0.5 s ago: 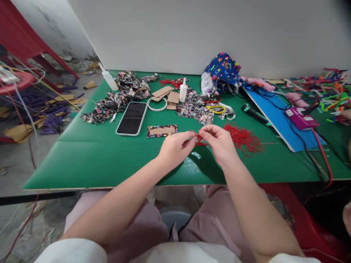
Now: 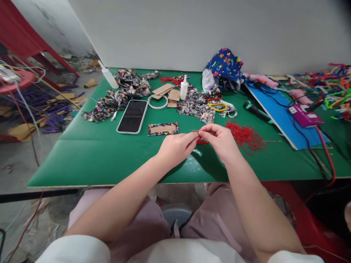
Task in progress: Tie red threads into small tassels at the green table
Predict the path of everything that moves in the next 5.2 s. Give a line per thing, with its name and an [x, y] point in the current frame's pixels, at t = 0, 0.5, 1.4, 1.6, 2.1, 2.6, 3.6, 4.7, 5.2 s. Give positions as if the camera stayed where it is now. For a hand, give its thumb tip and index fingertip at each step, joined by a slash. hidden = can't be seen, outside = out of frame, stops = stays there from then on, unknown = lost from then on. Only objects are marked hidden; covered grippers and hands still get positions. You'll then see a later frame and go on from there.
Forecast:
bunch of red threads: [200, 140] [200, 141] [200, 139] [200, 139] [198, 141] [197, 141] [196, 144] [198, 143] [198, 147]
left hand: [197, 140]/[196, 140] [191, 143]/[196, 140] [191, 128]/[194, 128] [186, 123]/[188, 121] [199, 136]/[200, 126] [202, 146]/[201, 121] [198, 135]/[194, 118] [196, 138]/[201, 116] [200, 143]/[202, 121]
right hand: [199, 132]/[199, 133] [197, 137]/[198, 136] [205, 127]/[206, 129] [206, 127]/[207, 128] [199, 133]/[200, 133] [198, 141]/[199, 142] [199, 137]/[200, 140] [197, 133]/[198, 136] [197, 139]/[197, 142]

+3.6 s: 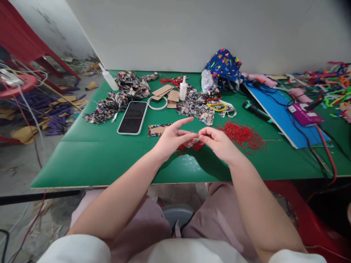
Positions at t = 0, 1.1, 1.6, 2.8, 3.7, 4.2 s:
bunch of red threads: [195, 144] [197, 143] [197, 147] [195, 146] [194, 145] [205, 131]
left hand: [197, 135]/[193, 118] [195, 138]/[200, 116] [199, 143]/[201, 121] [199, 141]/[196, 120] [201, 142]/[202, 123] [199, 135]/[198, 136]
right hand: [198, 137]/[199, 140] [196, 133]/[197, 136] [196, 138]/[196, 142] [196, 138]/[197, 139] [197, 135]/[198, 137] [213, 122]/[212, 123]

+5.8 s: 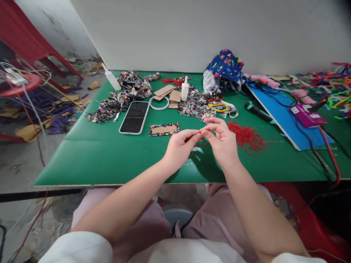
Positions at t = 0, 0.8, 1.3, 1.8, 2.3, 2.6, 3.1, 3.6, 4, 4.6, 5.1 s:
bunch of red threads: [201, 137] [198, 132] [201, 132] [197, 129] [198, 130] [200, 129] [201, 131] [205, 135] [206, 138] stops
left hand: [202, 135]/[205, 134] [198, 133]/[199, 134] [199, 132]/[200, 136] [195, 128]/[197, 133] [198, 132]/[199, 134] [196, 130]/[197, 133] [198, 132]/[199, 135] [202, 138]/[203, 143] stops

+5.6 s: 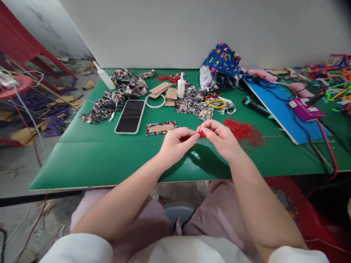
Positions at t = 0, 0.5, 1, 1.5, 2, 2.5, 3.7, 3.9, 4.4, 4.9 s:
bunch of red threads: [202, 134] [197, 129] [201, 131] [202, 132] [201, 135] [201, 135] [196, 130] stops
right hand: [202, 129]/[200, 132] [194, 134]/[194, 129] [206, 122]/[203, 125] [203, 130]/[203, 130] [201, 132]/[200, 133] [201, 131]/[201, 133] [197, 130]/[199, 129] [199, 127]/[199, 129] [194, 133]/[196, 128] [196, 133]/[201, 132]

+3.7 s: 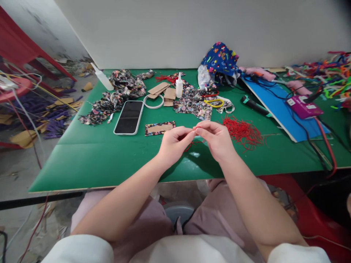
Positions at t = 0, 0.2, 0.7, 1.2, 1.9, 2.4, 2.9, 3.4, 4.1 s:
bunch of red threads: [195, 130] [196, 130] [192, 130] [194, 131] [196, 132] [183, 140] [184, 119] [197, 118] [186, 130]
left hand: [197, 133]/[197, 137] [196, 133]/[197, 136] [195, 133]/[197, 135] [196, 133]/[198, 134] [198, 136]/[201, 138] [191, 126]/[193, 130] [183, 123]/[187, 126] [187, 130]/[191, 134] [192, 129]/[184, 102]
right hand: [195, 130]/[197, 129] [198, 127]/[197, 129] [193, 133]/[194, 127] [194, 133]/[199, 132] [196, 135]/[204, 135] [190, 121]/[196, 123] [190, 97]/[198, 101] [214, 90]/[221, 95] [184, 119]/[188, 119]

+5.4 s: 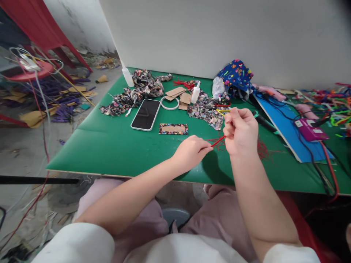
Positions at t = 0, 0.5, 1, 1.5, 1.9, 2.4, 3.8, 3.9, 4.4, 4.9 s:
bunch of red threads: [218, 142] [214, 143] [230, 127] [211, 122] [193, 131] [191, 122] [207, 140] [214, 132] [224, 130] [229, 126]
left hand: [212, 148]/[212, 152] [196, 148]/[195, 147] [233, 133]/[236, 118] [207, 125]/[209, 134] [198, 119]/[202, 123] [197, 118]/[196, 119] [211, 137]/[215, 137] [212, 138]/[217, 139] [212, 142]/[219, 145] [212, 145]/[217, 145]
right hand: [235, 103]/[237, 115] [277, 96]/[280, 108] [235, 108]/[238, 115] [220, 111]/[223, 116] [195, 125]/[200, 130] [191, 126]/[195, 129] [214, 119]/[220, 121] [220, 115]/[227, 117] [239, 108]/[243, 111] [248, 106]/[254, 109]

